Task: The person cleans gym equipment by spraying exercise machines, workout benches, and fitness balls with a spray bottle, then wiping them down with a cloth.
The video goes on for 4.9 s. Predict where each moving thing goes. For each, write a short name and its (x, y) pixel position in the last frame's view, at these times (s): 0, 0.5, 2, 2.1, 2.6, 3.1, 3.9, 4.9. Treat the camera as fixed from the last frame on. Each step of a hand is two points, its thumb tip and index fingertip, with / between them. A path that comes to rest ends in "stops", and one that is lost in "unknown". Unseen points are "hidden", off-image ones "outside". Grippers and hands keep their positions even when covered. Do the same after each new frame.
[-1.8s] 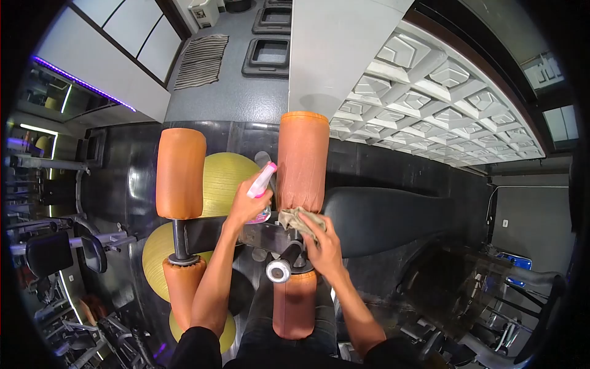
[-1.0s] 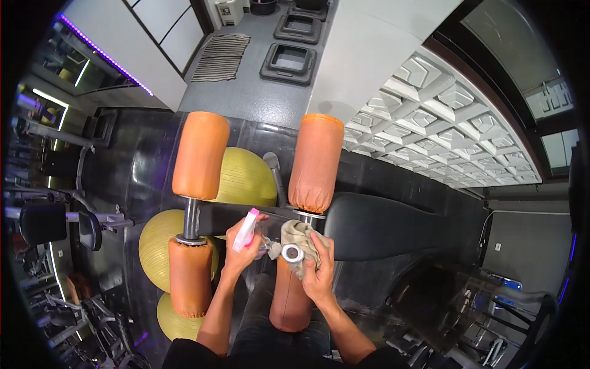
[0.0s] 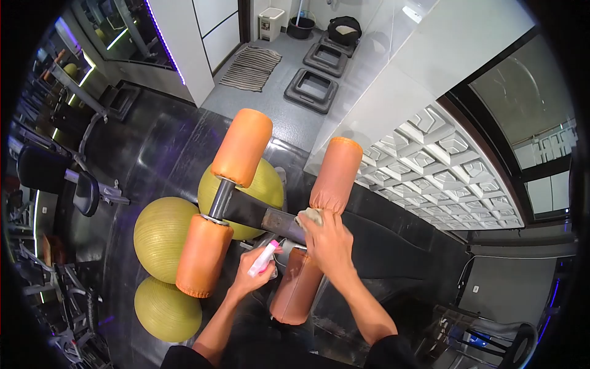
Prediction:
pink and white spray bottle: (265, 261) (265, 285) (263, 310) (262, 308) (266, 309) (263, 307) (226, 312) (174, 284)
beige cleaning cloth: (311, 218) (313, 224) (326, 255) (351, 239) (330, 231) (316, 252) (334, 275) (218, 279)
left hand: (271, 264)/(278, 251) (271, 286)/(279, 274) (270, 310)/(274, 297) (270, 309)/(274, 296) (273, 311)/(278, 300) (271, 308)/(275, 298) (237, 308)/(234, 301) (184, 285)/(182, 279)
right hand: (310, 236)/(303, 219) (321, 216)/(314, 211) (341, 245)/(332, 236) (356, 241)/(362, 228) (328, 241)/(327, 228) (322, 254)/(315, 245) (337, 281)/(343, 270) (219, 286)/(228, 270)

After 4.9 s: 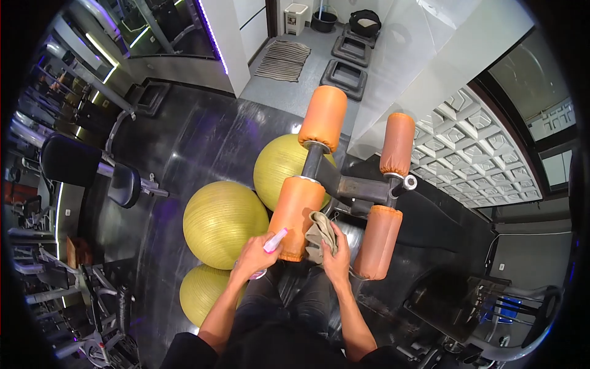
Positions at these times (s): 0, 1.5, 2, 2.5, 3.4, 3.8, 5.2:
pink and white spray bottle: (268, 250) (263, 252) (264, 250) (264, 249) (262, 247) (261, 244) (391, 286)
beige cleaning cloth: (320, 235) (294, 215) (303, 190) (301, 200) (298, 164) (291, 243) (379, 302)
left hand: (282, 248)/(276, 244) (272, 241)/(271, 241) (274, 242)/(272, 241) (274, 242)/(273, 240) (271, 243)/(271, 239) (271, 240)/(271, 236) (401, 278)/(399, 277)
right hand: (322, 242)/(330, 225) (291, 227)/(286, 213) (305, 198)/(298, 185) (303, 209)/(296, 195) (296, 171)/(290, 164) (294, 252)/(283, 238) (375, 303)/(372, 298)

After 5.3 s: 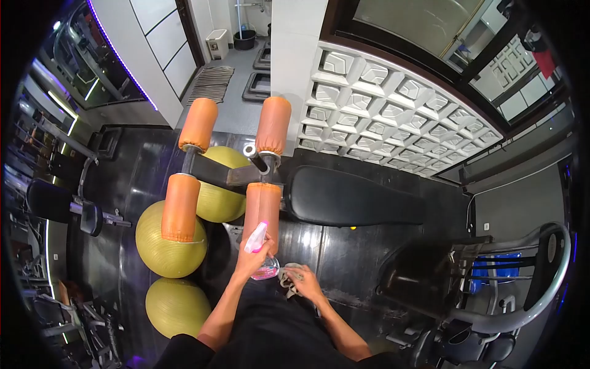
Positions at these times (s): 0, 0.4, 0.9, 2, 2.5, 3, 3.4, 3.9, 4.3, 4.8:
pink and white spray bottle: (261, 251) (298, 227) (296, 206) (289, 225) (290, 225) (294, 222) (293, 224) (301, 230) (309, 234) (308, 241)
beige cleaning cloth: (291, 279) (329, 238) (347, 214) hidden hidden (272, 187) (272, 188) (283, 212) (293, 165) (311, 199)
left hand: (272, 241)/(271, 240) (304, 217)/(301, 214) (294, 193)/(293, 195) (283, 216)/(282, 218) (287, 216)/(283, 216) (295, 214)/(293, 215) (294, 217)/(292, 218) (300, 223)/(299, 225) (309, 226)/(307, 228) (307, 232)/(304, 232)
right hand: (287, 274)/(287, 268) (327, 232)/(326, 227) (346, 205)/(343, 204) (247, 187)/(245, 184) (252, 192)/(246, 185) (275, 189)/(272, 189) (277, 195)/(273, 195) (290, 222)/(288, 223) (300, 170)/(292, 167) (313, 192)/(303, 184)

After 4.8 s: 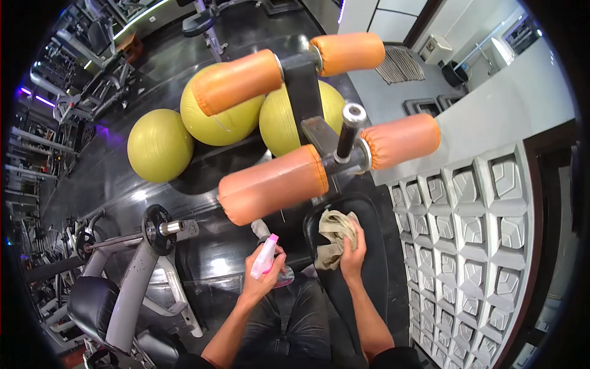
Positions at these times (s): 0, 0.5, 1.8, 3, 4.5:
pink and white spray bottle: (271, 262) (195, 195) (193, 98) (199, 86) (204, 81)
beige cleaning cloth: (334, 238) (286, 179) (243, 115) (278, 129) (229, 105)
left hand: (283, 256)/(282, 251) (211, 185)/(211, 176) (203, 99)/(208, 94) (215, 83)/(222, 84) (215, 83)/(218, 87)
right hand: (345, 237)/(350, 219) (302, 182)/(311, 155) (251, 116)/(259, 101) (293, 134)/(298, 129) (235, 105)/(251, 102)

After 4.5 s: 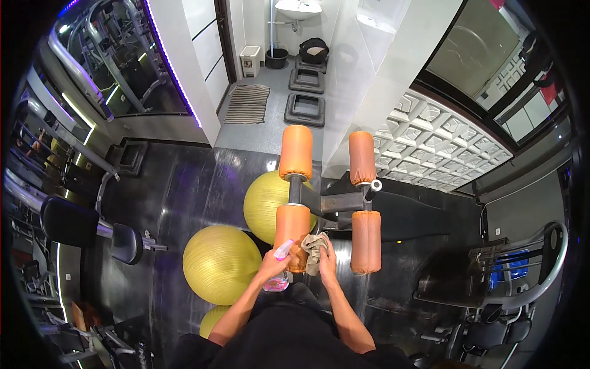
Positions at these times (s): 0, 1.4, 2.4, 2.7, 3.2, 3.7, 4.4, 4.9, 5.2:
pink and white spray bottle: (279, 264) (255, 239) (266, 203) (274, 201) (280, 194) (283, 193) (282, 202) stops
beige cleaning cloth: (314, 251) (301, 202) (291, 191) (305, 204) (309, 190) (316, 197) (353, 196) (353, 195) (327, 210)
left hand: (291, 255)/(290, 255) (267, 235)/(267, 233) (275, 203)/(275, 202) (283, 202)/(282, 200) (289, 197)/(288, 197) (291, 197)/(289, 196) (289, 205)/(287, 205) stops
right hand: (320, 247)/(320, 236) (298, 210)/(300, 199) (296, 194)/(290, 184) (307, 208)/(307, 198) (309, 194)/(309, 184) (317, 210)/(314, 195) (352, 203)/(354, 196) (351, 202)/(354, 197) (330, 223)/(330, 218)

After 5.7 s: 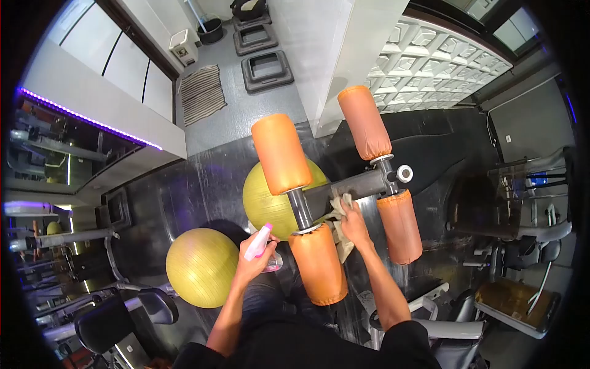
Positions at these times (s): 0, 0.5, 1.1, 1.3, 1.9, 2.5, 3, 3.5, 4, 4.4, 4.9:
pink and white spray bottle: (264, 248) (231, 206) (215, 197) (220, 178) (241, 138) (248, 126) (246, 129) (249, 125) (245, 130) stops
beige cleaning cloth: (342, 221) (279, 131) (284, 180) (285, 178) (263, 185) (278, 133) (288, 139) (279, 189) (288, 156) (280, 116) (275, 172)
left hand: (273, 243)/(274, 238) (244, 206)/(246, 200) (228, 195)/(231, 190) (234, 177)/(236, 173) (249, 146)/(253, 145) (259, 127)/(268, 123) (256, 132)/(265, 127) (260, 128)/(265, 124) (257, 131)/(261, 129) (253, 129)/(257, 126) (251, 131)/(255, 128)
right hand: (343, 222)/(339, 203) (277, 147)/(276, 124) (287, 198)/(284, 174) (285, 189)/(286, 168) (264, 194)/(276, 185) (263, 144)/(271, 127) (277, 153)/(290, 137) (268, 194)/(289, 185) (272, 166)/(287, 148) (262, 127)/(273, 114) (263, 178)/(281, 165)

